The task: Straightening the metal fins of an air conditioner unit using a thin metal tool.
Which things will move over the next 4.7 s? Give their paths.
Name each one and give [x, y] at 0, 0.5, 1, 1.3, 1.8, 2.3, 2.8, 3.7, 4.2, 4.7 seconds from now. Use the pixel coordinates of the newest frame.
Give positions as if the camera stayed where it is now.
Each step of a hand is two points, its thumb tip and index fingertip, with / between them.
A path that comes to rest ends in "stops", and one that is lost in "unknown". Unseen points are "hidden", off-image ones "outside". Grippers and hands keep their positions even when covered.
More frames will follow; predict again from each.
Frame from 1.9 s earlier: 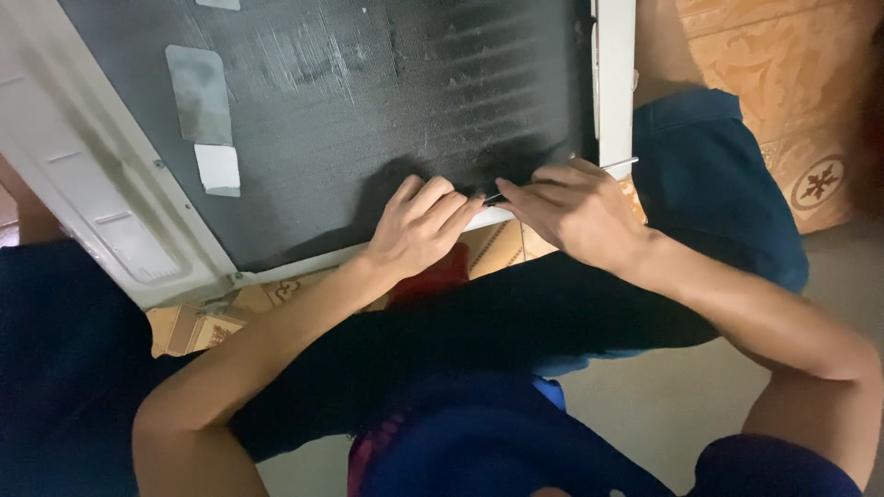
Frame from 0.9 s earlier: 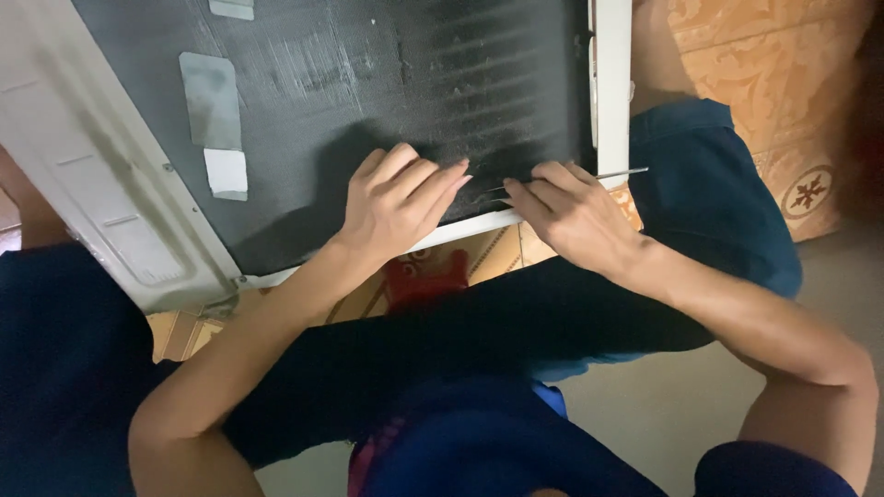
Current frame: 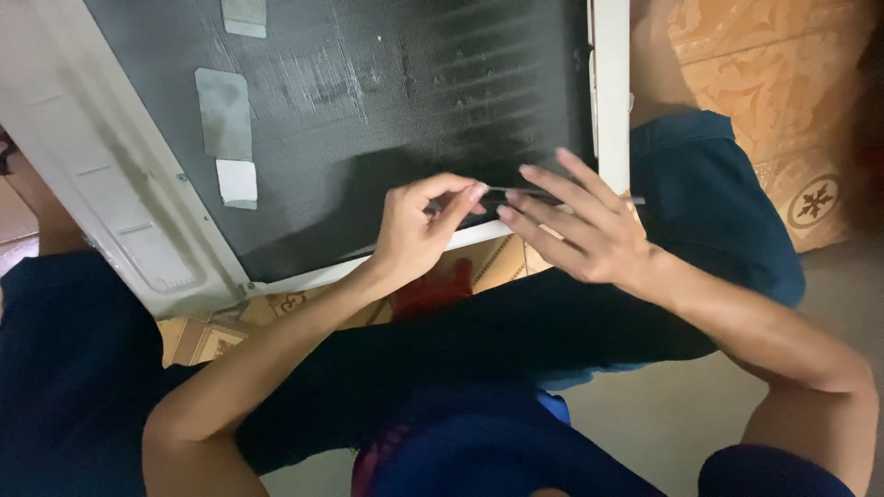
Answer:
metal tweezers: [564, 195] [589, 223] [574, 207] [577, 210] [590, 217] [574, 248] [567, 247] [569, 212] [557, 231] [597, 226]
left hand: [478, 193]/[486, 193] [485, 215]/[493, 217] [461, 173]/[461, 167] [462, 178]/[465, 172] [461, 201]/[464, 194] [488, 265]/[486, 239] [485, 250]/[486, 244] [461, 209]/[458, 209] [462, 209]/[457, 208] [499, 226]/[501, 197]
right hand: [520, 218]/[505, 211] [526, 239]/[528, 212] [524, 225]/[523, 204] [534, 215]/[531, 207] [539, 218]/[540, 208] [530, 262]/[535, 247] [523, 265]/[527, 242] [526, 207]/[532, 197] [517, 216]/[521, 212] [544, 224]/[551, 215]

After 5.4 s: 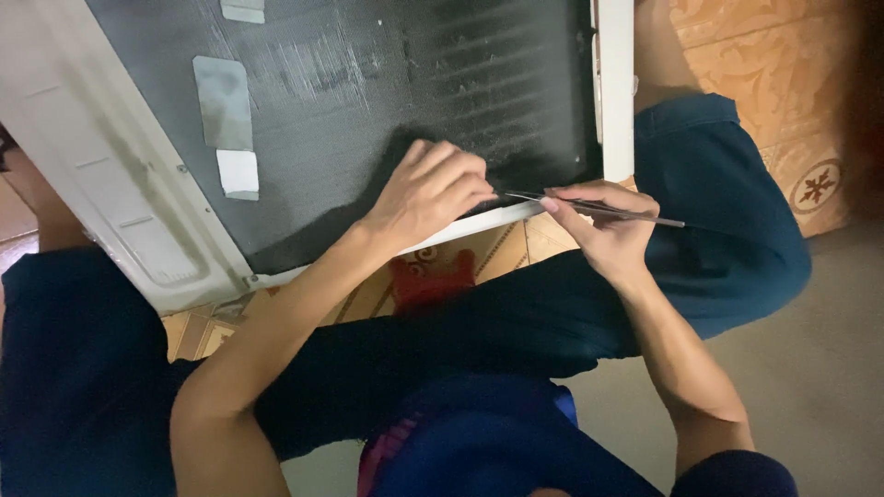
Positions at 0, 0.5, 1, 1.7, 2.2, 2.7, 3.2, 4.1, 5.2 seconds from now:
metal tweezers: [594, 208] [589, 200] [592, 196] [592, 206] [581, 202] [577, 209] [580, 214] [574, 208] [576, 206]
left hand: [492, 187]/[483, 186] [491, 264]/[484, 261] [478, 262]/[461, 269] [473, 257]/[459, 269] [472, 259]/[461, 269] [474, 260]/[460, 268] [472, 258]/[458, 267] [475, 257]/[462, 268] [485, 264]/[464, 267]
right hand: [548, 203]/[559, 190] [546, 199]/[553, 188] [544, 201]/[555, 185] [550, 209]/[561, 198] [541, 197]/[550, 184] [536, 202]/[545, 190] [539, 210]/[548, 202] [537, 208]/[546, 196] [539, 201]/[541, 194]

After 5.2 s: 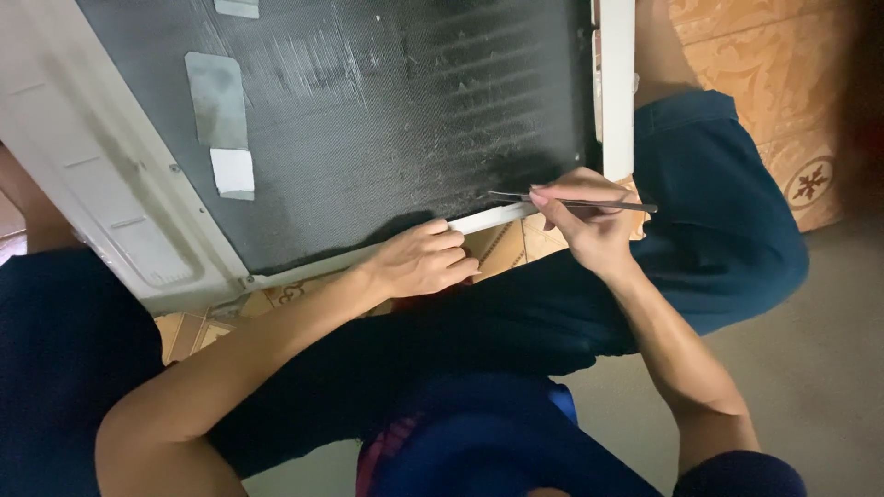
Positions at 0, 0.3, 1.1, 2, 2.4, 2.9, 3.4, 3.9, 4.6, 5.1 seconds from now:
metal tweezers: [573, 202] [556, 203] [577, 201] [573, 204] [581, 199] [574, 201] [571, 214] [574, 227] [575, 210] [570, 221]
left hand: [482, 261]/[461, 265] [482, 262]/[460, 265] [483, 263]/[467, 266] [486, 250]/[474, 250] [474, 212]/[472, 197] [476, 206]/[476, 193] [487, 214]/[480, 222] [490, 238]/[485, 237] [470, 276]/[474, 277] [495, 235]/[492, 235]
right hand: [536, 197]/[538, 190] [517, 203]/[525, 181] [537, 194]/[545, 183] [532, 200]/[539, 191] [540, 197]/[549, 185] [533, 203]/[537, 183] [530, 235]/[539, 209] [531, 243]/[538, 220] [532, 216]/[543, 197] [525, 241]/[532, 211]

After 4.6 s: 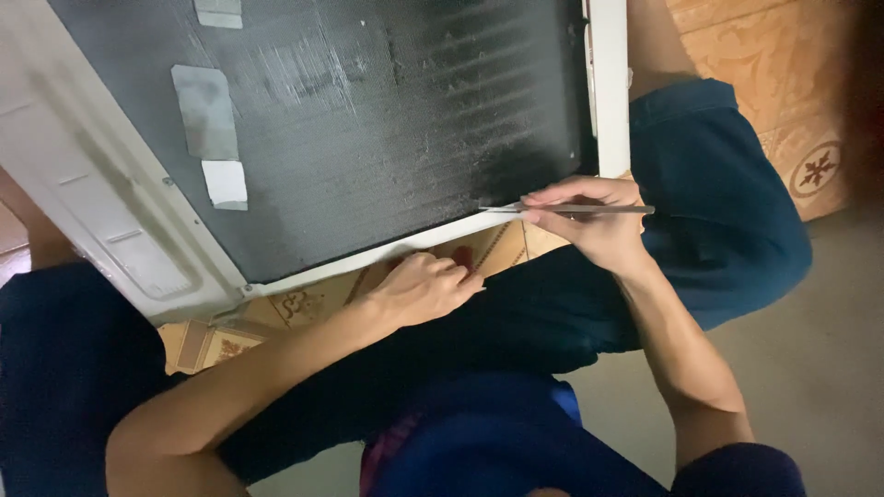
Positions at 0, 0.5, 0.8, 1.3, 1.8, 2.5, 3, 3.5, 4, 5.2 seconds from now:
metal tweezers: [569, 208] [564, 220] [564, 212] [563, 201] [577, 197] [610, 170] [604, 178] [591, 160] [585, 157] [596, 164]
left hand: [469, 277]/[472, 278] [488, 237]/[485, 237] [489, 227]/[484, 228] [463, 200]/[459, 197] [472, 209]/[473, 191] [497, 245]/[493, 243] [484, 175]/[476, 157] [487, 181]/[481, 166] [485, 176]/[480, 163] [503, 170]/[503, 155]
right hand: [527, 216]/[536, 196] [521, 241]/[526, 211] [522, 231]/[526, 209] [525, 206]/[532, 197] [535, 194]/[540, 194] [580, 172]/[588, 150] [560, 176]/[572, 160] [547, 155]/[554, 144] [543, 155]/[550, 148] [554, 164]/[564, 153]

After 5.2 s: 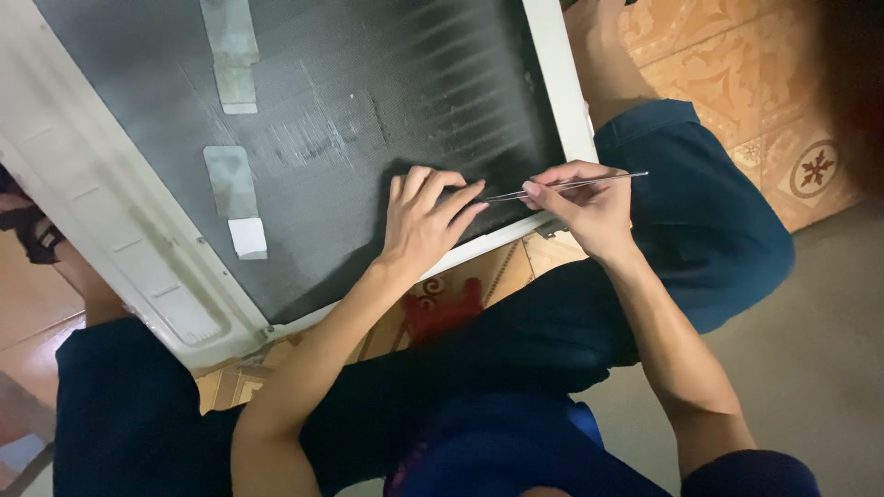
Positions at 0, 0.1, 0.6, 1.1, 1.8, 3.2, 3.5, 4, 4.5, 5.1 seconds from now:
left hand: [483, 200]/[481, 187] [481, 196]/[484, 187] [489, 209]/[482, 210] [461, 224]/[472, 197] [462, 200]/[465, 172] [465, 200]/[468, 185] [468, 203]/[471, 186] [468, 205]/[472, 186] [468, 206]/[472, 189] [476, 210]/[476, 190]
right hand: [528, 190]/[537, 179] [528, 192]/[536, 180] [543, 179]/[553, 164] [538, 196]/[546, 175] [530, 196]/[528, 184] [520, 203]/[528, 195] [527, 195]/[532, 188] [526, 200]/[531, 189] [518, 193]/[522, 182] [523, 194]/[529, 181]

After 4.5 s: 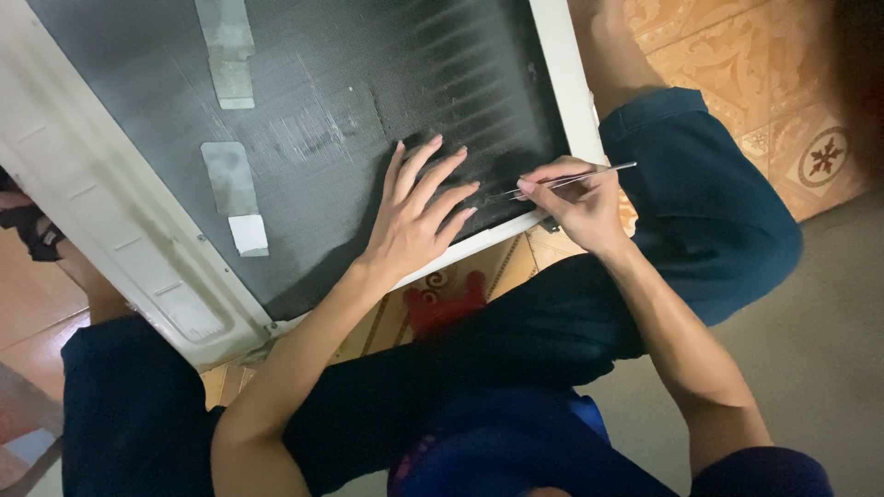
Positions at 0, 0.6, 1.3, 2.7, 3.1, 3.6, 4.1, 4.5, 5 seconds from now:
metal tweezers: [561, 181] [563, 185] [571, 180] [581, 181] [562, 175] [560, 178] [566, 176] [565, 173] [550, 172]
left hand: [472, 203]/[476, 185] [480, 207]/[480, 186] [495, 208]/[491, 177] [459, 311]/[442, 314] [451, 299]/[435, 311] [450, 297]/[436, 309] [453, 298]/[436, 308] [460, 301]/[446, 302] [464, 298]/[444, 292]

